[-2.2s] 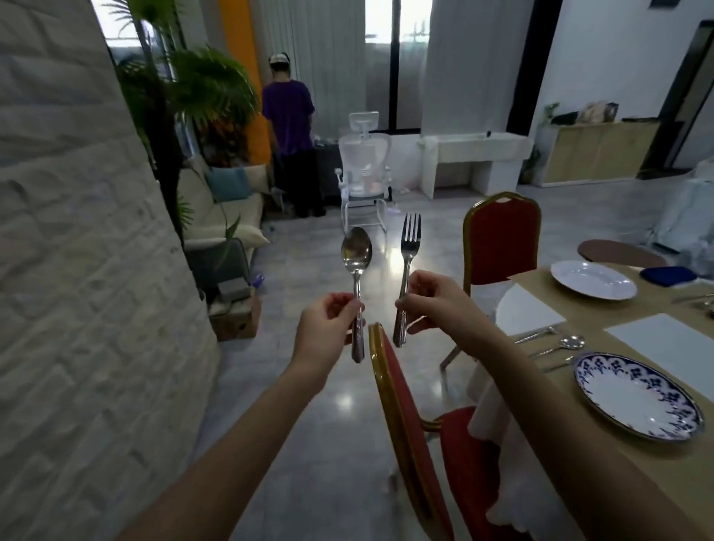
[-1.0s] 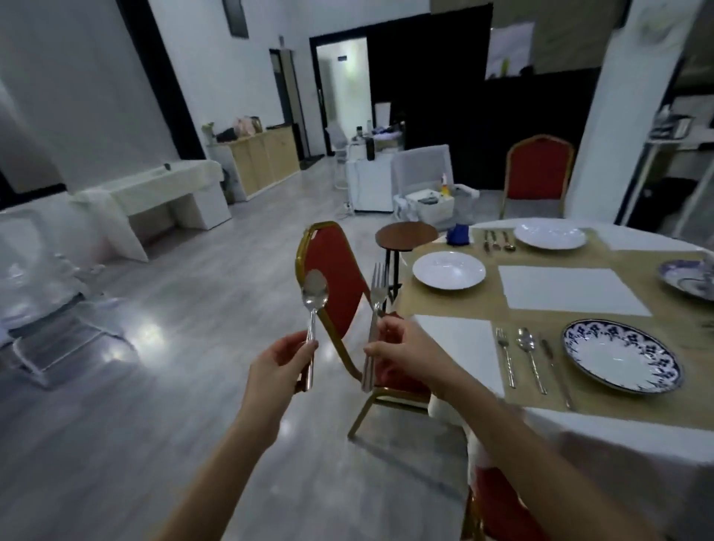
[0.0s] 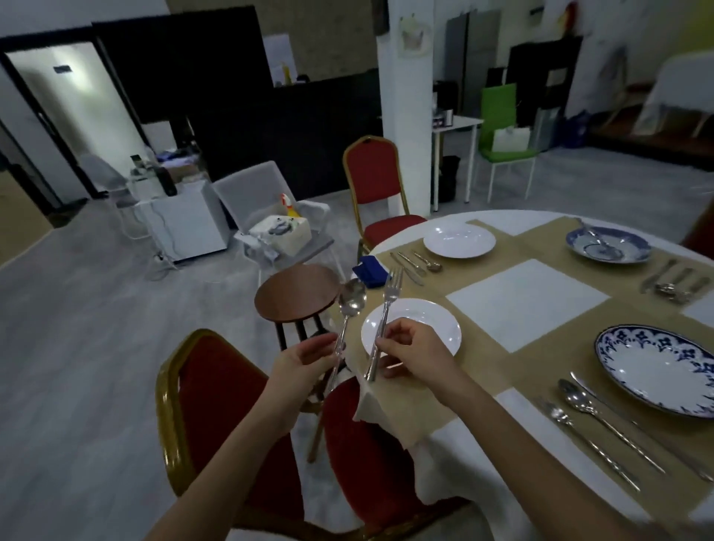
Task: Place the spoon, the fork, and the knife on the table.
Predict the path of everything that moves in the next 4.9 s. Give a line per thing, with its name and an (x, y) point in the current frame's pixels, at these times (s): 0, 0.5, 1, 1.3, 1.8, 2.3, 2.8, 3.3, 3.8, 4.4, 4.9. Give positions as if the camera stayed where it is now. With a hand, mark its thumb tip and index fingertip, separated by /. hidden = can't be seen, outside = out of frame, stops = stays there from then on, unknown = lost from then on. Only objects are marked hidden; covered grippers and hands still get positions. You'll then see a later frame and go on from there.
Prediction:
silver spoon: (341, 335) (261, 285) (316, 294) (354, 298) (367, 293) stops
silver fork: (383, 323) (330, 318) (351, 311) (363, 305) (361, 300) (373, 300) (377, 304) stops
left hand: (338, 358)/(340, 337) (251, 301)/(260, 290) (305, 301)/(312, 295) (342, 303)/(348, 301) (359, 298)/(359, 295) (358, 300)/(371, 294) (358, 299)/(372, 293) (359, 298)/(371, 293) (357, 295)/(368, 295) (353, 301)/(362, 298) (343, 360)/(397, 337)
right hand: (377, 341)/(380, 341) (316, 333)/(318, 333) (340, 318)/(343, 314) (353, 310)/(358, 305) (353, 301)/(358, 300) (366, 301)/(370, 300) (367, 306)/(376, 304) (363, 311)/(368, 314) (366, 308)/(372, 310) (359, 315)/(377, 314) (349, 385)/(405, 374)

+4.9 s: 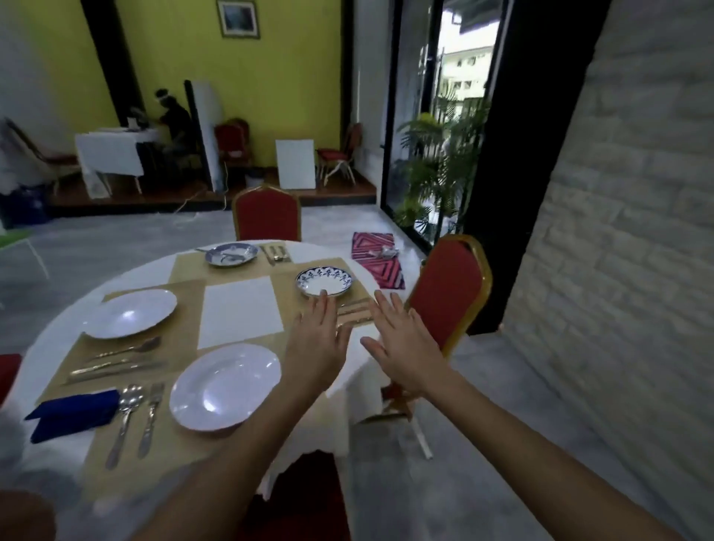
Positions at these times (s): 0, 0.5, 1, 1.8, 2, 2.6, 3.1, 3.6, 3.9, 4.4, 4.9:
left hand: (350, 323)/(331, 304) (467, 229)/(437, 205) (460, 191)/(438, 180) (426, 201)/(411, 194) (401, 202)/(386, 198) (352, 223)/(339, 225) (331, 227)/(321, 232) (305, 251)/(296, 258) (303, 250)/(297, 262) (301, 255)/(295, 265) (300, 249)/(296, 259)
right hand: (361, 333)/(371, 294) (481, 239)/(485, 213) (472, 195)/(472, 178) (438, 199)/(429, 188) (413, 193)/(405, 186) (360, 207)/(348, 202) (326, 205)/(312, 202) (275, 212)/(262, 212) (246, 232)/(242, 239) (218, 254)/(214, 259) (221, 248)/(221, 252)

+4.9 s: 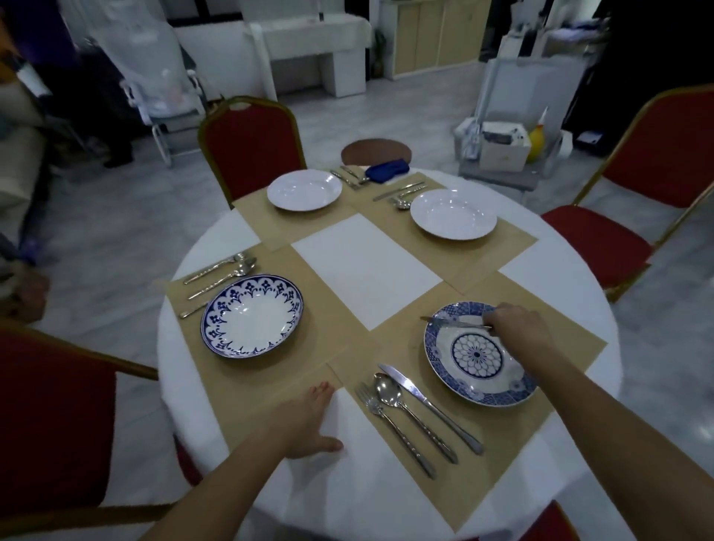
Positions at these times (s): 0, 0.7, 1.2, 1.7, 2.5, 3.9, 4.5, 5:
silver table knife: (473, 326) (113, 325) outside outside (111, 181) (277, 141) (323, 161) (334, 162)
left hand: (345, 437)/(330, 373) outside outside outside (12, 176)/(64, 170) (272, 104)/(289, 102) (325, 143)/(343, 142) (344, 163)/(360, 166)
right hand: (496, 326)/(489, 324) (107, 350)/(118, 346) outside outside (105, 180)/(115, 182) (277, 143)/(274, 141) (317, 159)/(324, 163) (326, 166)/(326, 156)

